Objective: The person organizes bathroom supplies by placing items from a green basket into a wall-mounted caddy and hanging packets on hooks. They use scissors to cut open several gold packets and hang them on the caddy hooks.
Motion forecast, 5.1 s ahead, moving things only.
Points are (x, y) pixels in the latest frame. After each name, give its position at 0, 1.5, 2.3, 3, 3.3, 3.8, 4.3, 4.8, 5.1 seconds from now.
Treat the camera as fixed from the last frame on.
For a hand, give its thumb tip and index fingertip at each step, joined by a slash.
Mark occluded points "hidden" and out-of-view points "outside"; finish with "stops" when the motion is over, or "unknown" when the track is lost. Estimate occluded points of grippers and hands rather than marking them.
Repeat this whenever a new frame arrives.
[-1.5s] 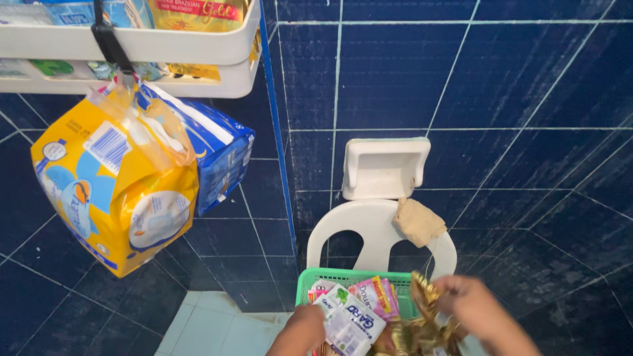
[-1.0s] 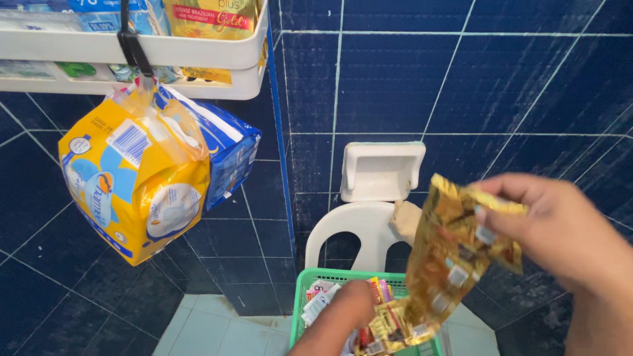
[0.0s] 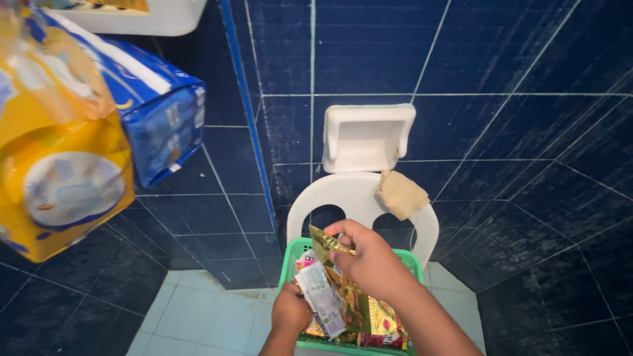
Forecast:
blue-handled scissors: hidden hidden (279, 249) (326, 211) (335, 232) (352, 197) (352, 215) (311, 263) (336, 260)
long strip of gold Keratin sachets: (343, 282) (375, 288) (349, 314) (372, 349) stops
white Gard shampoo sachets: (321, 299) (334, 301) outside stops
bronze and cream sachets: hidden hidden (311, 296) (346, 316) (359, 322) (333, 333) (334, 329) (303, 339) (327, 334)
left hand: (309, 299)/(305, 290) (322, 306)/(313, 302) (293, 261)/(291, 273) (352, 245)/(343, 239) (340, 263)/(336, 259) (342, 252)/(340, 250) (333, 263)/(332, 261) (311, 294)/(313, 291) (320, 295)/(318, 290)
right hand: (330, 257)/(326, 238) (395, 269)/(384, 262) (364, 303)/(357, 258) (385, 231)/(370, 232) (412, 213)/(397, 216) (368, 244)/(368, 212) (363, 237)/(346, 238) (366, 282)/(359, 277) (362, 286)/(360, 270)

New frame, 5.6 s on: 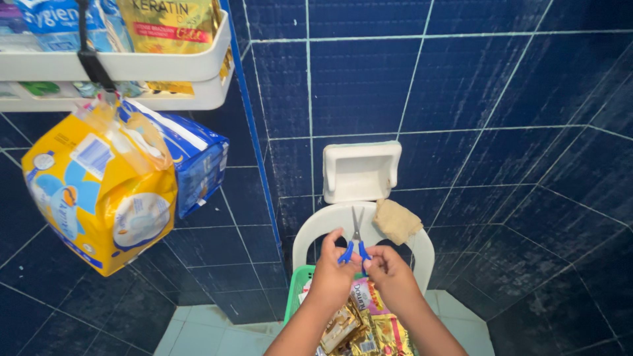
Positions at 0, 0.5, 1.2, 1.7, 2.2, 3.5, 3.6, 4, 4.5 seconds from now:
blue-handled scissors: (356, 242) (363, 253) (407, 298) (378, 262) (374, 38) (365, 62) (402, 66) (394, 106) (321, 145)
long strip of gold Keratin sachets: (379, 336) (379, 336) (388, 340) (338, 300) (166, 204) hidden hidden hidden hidden
left hand: (357, 264)/(347, 237) (368, 266)/(364, 258) (367, 340)/(365, 337) (343, 263)/(350, 247) (306, 112)/(272, 46) (124, 50)/outside (38, 19)/outside (123, 93)/outside (111, 169)/(108, 35)
right hand: (365, 264)/(365, 256) (371, 278)/(378, 271) (408, 319)/(411, 325) (376, 286)/(385, 254) (371, 100)/(393, 46) (401, 122)/(402, 127) (442, 121)/(429, 124) (430, 136)/(441, 142) (353, 165)/(383, 172)

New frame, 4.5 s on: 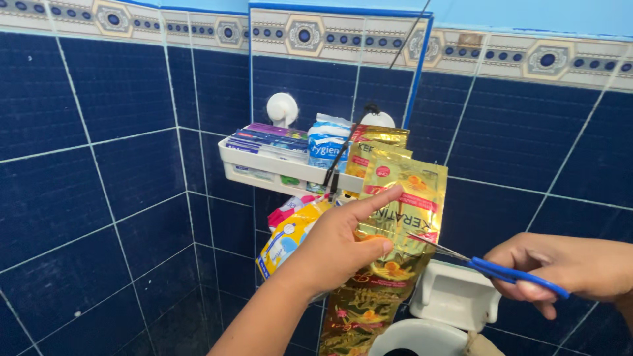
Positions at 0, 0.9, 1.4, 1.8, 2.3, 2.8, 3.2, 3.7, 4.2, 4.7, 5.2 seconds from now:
blue-handled scissors: (477, 263) (480, 272) (476, 271) (477, 278) (485, 294) (479, 288) (458, 195) (371, 129) (345, 149) (378, 135) (377, 138)
long strip of gold Keratin sachets: (388, 263) (406, 264) (419, 266) (422, 265) (432, 271) (421, 301) (420, 291) (410, 288) (393, 275) (377, 270) (374, 267)
single gold Keratin sachet: hidden hidden hidden hidden hidden (432, 203) (414, 197) (395, 145) (377, 160) (374, 150) (370, 150)
left hand: (388, 247)/(401, 189) (404, 258)/(424, 198) (419, 264)/(440, 203) (421, 258)/(434, 204) (425, 277)/(442, 219) (415, 272)/(413, 209) (420, 267)/(406, 202) (403, 270)/(390, 195) (399, 228)/(389, 165) (387, 217)/(378, 169) (380, 218)/(383, 188)
right hand: (509, 284)/(521, 296) (521, 293)/(541, 306) (516, 291)/(539, 307) (507, 306)/(531, 310) (493, 312)/(511, 317) (517, 323)/(502, 323) (435, 221)/(448, 202) (405, 128)/(390, 108) (379, 142)/(362, 127) (391, 168)/(406, 138) (398, 150)/(400, 122)

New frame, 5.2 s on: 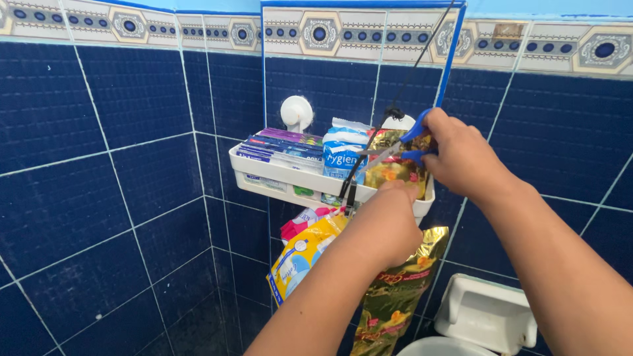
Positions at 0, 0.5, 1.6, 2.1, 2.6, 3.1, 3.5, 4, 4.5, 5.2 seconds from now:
blue-handled scissors: (404, 145) (462, 173) (548, 275) (518, 291) (507, 283) (501, 283) (499, 288) (495, 290) (490, 293) (483, 302)
long strip of gold Keratin sachets: (400, 292) (411, 291) (418, 274) (410, 267) (406, 276) (405, 281) (407, 283) (407, 284) (412, 290) (425, 298)
left hand: (406, 233)/(409, 199) (408, 233)/(432, 170) (423, 245)/(427, 192) (404, 247)/(417, 179) (403, 250)/(418, 182) (400, 255)/(416, 187) (401, 258)/(418, 190) (403, 266)/(421, 196) (411, 273)/(430, 202) (420, 286)/(439, 210)
right hand: (426, 159)/(428, 129) (462, 206)/(462, 177) (579, 326)/(587, 318) (579, 322)/(583, 336) (565, 313)/(563, 326) (559, 308)/(562, 328) (546, 321)/(566, 331) (561, 310)/(568, 339) (558, 316)/(566, 343) (521, 338)/(548, 344)

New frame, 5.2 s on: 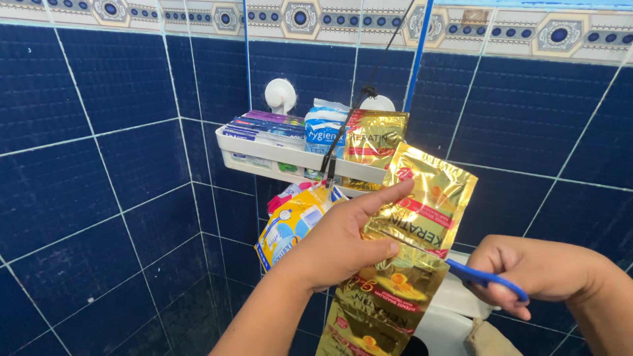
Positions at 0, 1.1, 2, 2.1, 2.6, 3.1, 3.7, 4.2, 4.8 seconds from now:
blue-handled scissors: (457, 268) (438, 268) (456, 108) (447, 69) (358, 122) (360, 111) (393, 96) (380, 173) (505, 81)
long strip of gold Keratin sachets: (401, 262) (405, 296) (431, 290) (423, 289) (376, 287) (384, 273) (355, 276) (367, 256) (377, 196)
single gold Keratin sachet: hidden hidden (398, 131) (399, 106) (371, 132) (370, 128) stops
left hand: (396, 252)/(414, 181) (400, 264)/(414, 211) (414, 252)/(397, 189) (410, 248)/(401, 185) (374, 217)/(373, 180) (375, 215)/(355, 185) (364, 197)/(355, 183) (366, 181)/(354, 147) (376, 166)/(398, 116)
right hand: (489, 297)/(514, 302) (470, 294)/(489, 307) (442, 132)/(464, 101) (445, 94)/(464, 65) (389, 130)/(376, 107) (381, 130)/(382, 97) (395, 135)/(401, 109) (391, 208)/(374, 168) (495, 116)/(493, 103)

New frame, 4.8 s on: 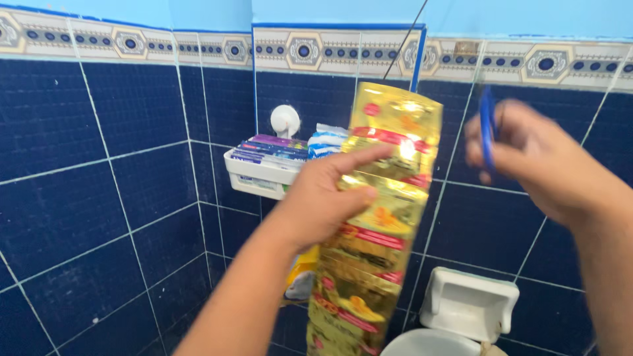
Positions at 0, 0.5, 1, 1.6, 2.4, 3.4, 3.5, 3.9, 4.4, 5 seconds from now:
blue-handled scissors: (487, 119) (443, 228) (442, 232) (444, 237) (431, 241) (439, 235) (435, 238) (433, 251) (430, 258) (414, 259)
long strip of gold Keratin sachets: (374, 225) (348, 238) (348, 246) (349, 247) (362, 260) (372, 279) (374, 278) (375, 279) (386, 292) (378, 295)
left hand: (372, 197)/(391, 151) (353, 207)/(372, 157) (355, 216)/(378, 168) (355, 219)/(378, 174) (368, 236)/(394, 189) (374, 234)/(391, 188) (375, 235)/(392, 189) (378, 237)/(394, 188) stops
right hand: (480, 150)/(478, 138) (494, 252)/(503, 276) (486, 253)/(504, 272) (476, 268)/(505, 276) (480, 254)/(492, 284) (475, 267)/(499, 279) (486, 262)/(499, 285) (473, 274)/(493, 291) (466, 265)/(464, 294) (448, 278)/(463, 296)

